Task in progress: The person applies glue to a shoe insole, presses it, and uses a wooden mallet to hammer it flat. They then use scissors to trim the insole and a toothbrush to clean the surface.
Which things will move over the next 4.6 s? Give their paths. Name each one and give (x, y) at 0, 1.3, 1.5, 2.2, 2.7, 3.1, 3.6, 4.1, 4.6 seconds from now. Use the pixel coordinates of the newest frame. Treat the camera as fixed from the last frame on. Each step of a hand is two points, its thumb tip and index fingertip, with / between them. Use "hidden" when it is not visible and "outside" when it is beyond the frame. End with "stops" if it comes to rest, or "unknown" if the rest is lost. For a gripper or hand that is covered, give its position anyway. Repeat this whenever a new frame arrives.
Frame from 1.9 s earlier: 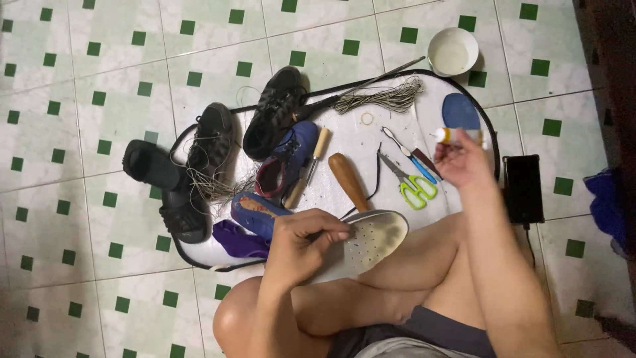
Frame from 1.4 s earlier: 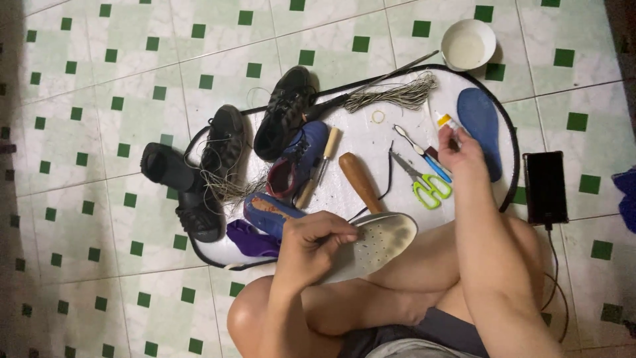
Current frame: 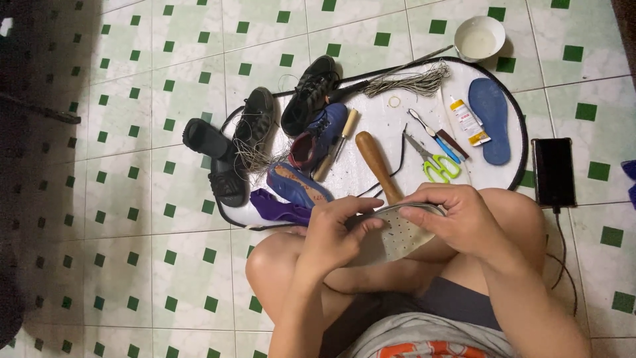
grey perforated insole: (383, 239) (370, 183) (368, 182) (367, 185) (370, 184) (377, 179) (376, 184) (373, 187) (376, 192)
left hand: (383, 223)/(381, 205) (372, 162)/(373, 164) (368, 163)/(370, 162) (366, 170)/(369, 171) (366, 168)/(368, 168) (359, 176)/(360, 169) (358, 176)/(357, 175) (360, 187)/(360, 172) (374, 194)/(372, 183)
right hand: (404, 213)/(399, 213) (391, 159)/(384, 173) (394, 158)/(389, 173) (390, 163)/(385, 170) (393, 152)/(387, 167) (417, 145)/(411, 160) (403, 167)/(402, 159) (405, 176)/(401, 170) (399, 186)/(393, 179)

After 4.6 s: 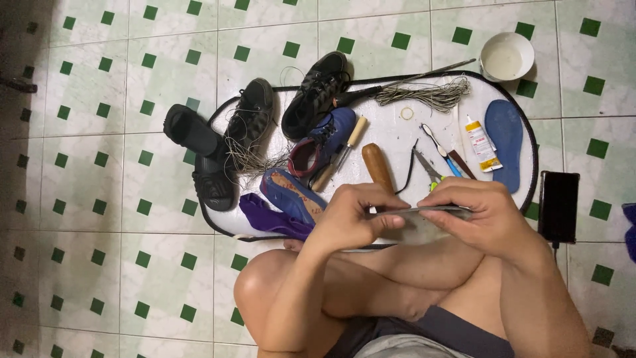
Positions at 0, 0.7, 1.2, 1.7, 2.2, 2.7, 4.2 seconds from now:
left hand: (401, 225)/(399, 212) (396, 244)/(399, 212) (394, 220)/(397, 215) (405, 212)/(404, 210) (404, 208)/(402, 207) (405, 206)/(403, 203) (379, 214)/(378, 211)
right hand: (428, 218)/(422, 210) (432, 221)/(427, 215) (429, 219)/(423, 209) (420, 208)/(417, 203) (428, 198)/(426, 203) (425, 207)/(421, 195) (454, 196)/(453, 190)

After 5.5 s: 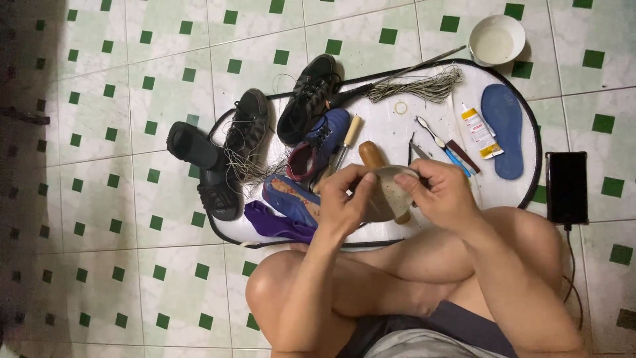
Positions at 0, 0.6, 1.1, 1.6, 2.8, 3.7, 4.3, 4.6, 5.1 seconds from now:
grey perforated insole: (386, 195) (389, 206) (393, 211) (389, 208) (375, 202) (365, 180) (363, 176) (365, 179) (370, 175)
wooden mallet: (377, 162) (377, 162) (377, 162) (377, 162) (377, 162) (395, 166) (391, 167) (389, 170) (392, 163)
left hand: (375, 176)/(376, 175) (372, 174)/(369, 179) (387, 186)/(384, 188) (385, 187)/(382, 182) (364, 194)/(362, 197) (363, 173)/(352, 171) (365, 171)/(353, 170) (369, 173)/(354, 164) (356, 184)/(350, 183)
right hand: (398, 178)/(404, 194) (389, 189)/(410, 199) (394, 194)/(403, 206) (389, 192)/(401, 208) (395, 184)/(390, 187) (393, 189)/(406, 184) (397, 191)/(413, 188) (399, 195)/(414, 186) (394, 189)/(410, 184)

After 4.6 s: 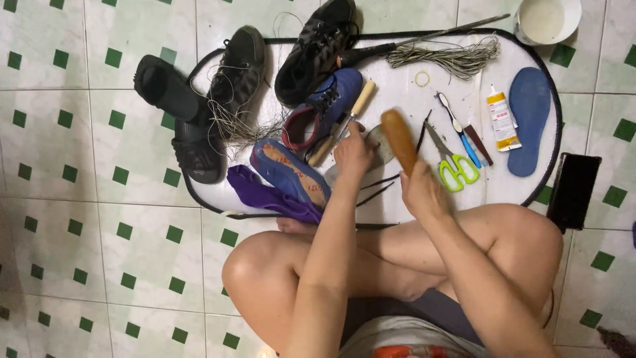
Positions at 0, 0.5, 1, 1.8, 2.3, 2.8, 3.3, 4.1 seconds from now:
grey perforated insole: (370, 151) (375, 146) (377, 145) (378, 144) (380, 140) (377, 141) (379, 135) (383, 151)
wooden mallet: (401, 146) (407, 140) (406, 146) (411, 148) (412, 147) (407, 144) (430, 139) (465, 131)
left hand: (375, 144)/(359, 132) (357, 155)/(351, 152) (360, 154)/(353, 151) (360, 154)/(353, 151) (365, 151)/(356, 149) (352, 166)/(348, 158) (354, 160)/(348, 151) (351, 167)/(353, 159)
right hand: (405, 174)/(423, 166) (403, 168)/(420, 164) (408, 173)/(423, 167) (416, 177)/(438, 170) (415, 177)/(435, 169) (409, 175)/(429, 169) (418, 172)/(438, 163) (448, 153)/(457, 157)

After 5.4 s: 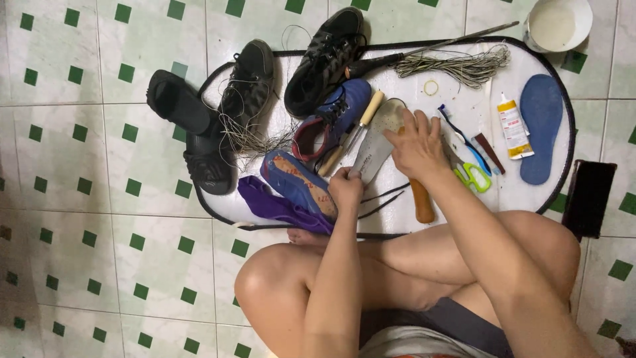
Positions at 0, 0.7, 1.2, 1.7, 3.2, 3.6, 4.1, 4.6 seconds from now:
grey perforated insole: (378, 142) (379, 142) (389, 146) (388, 146) (399, 139) (405, 138) stops
wooden mallet: (418, 187) (430, 154) (437, 141) (429, 134) (393, 163) (390, 170) (387, 175) (396, 165)
right hand: (397, 143)/(393, 137) (420, 177)/(442, 169) (420, 174)/(440, 161) (424, 169)/(439, 164) (402, 191)/(418, 190) (405, 199)/(419, 197) (404, 204)/(418, 200) (406, 194)/(422, 193)

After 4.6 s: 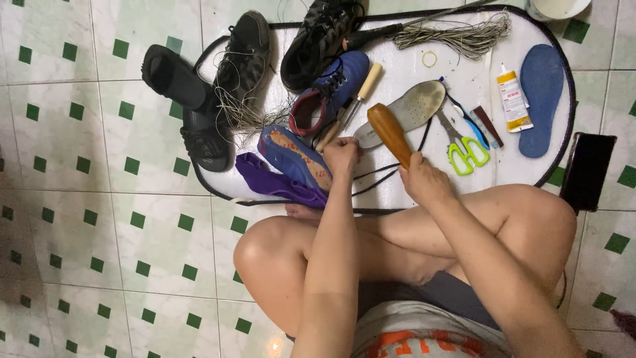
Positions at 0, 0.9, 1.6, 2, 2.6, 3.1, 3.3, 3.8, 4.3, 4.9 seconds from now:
grey perforated insole: (400, 115) (373, 164) (425, 283) (444, 254) (427, 257) (394, 198) (387, 189) (431, 160) (418, 149) (428, 156)
wooden mallet: (392, 137) (428, 134) (428, 134) (428, 134) (428, 134) (428, 134) (428, 134) hidden hidden hidden
left hand: (353, 143)/(356, 144) (333, 188)/(335, 190) (449, 223)/(439, 201) (451, 201)/(446, 207) (422, 202)/(426, 201) (347, 129)/(352, 127) (341, 120)/(347, 118) (401, 172)/(388, 136) (418, 190)/(387, 132) (416, 181)/(403, 142)
right hand: (401, 167)/(417, 166) (431, 146)/(414, 156) (440, 238)/(455, 271) (469, 215)/(481, 258) (459, 203)/(457, 244) (410, 245)/(428, 255) (409, 253)/(408, 245) (432, 229)/(435, 203) (432, 202)/(432, 168) (426, 213)/(435, 187)

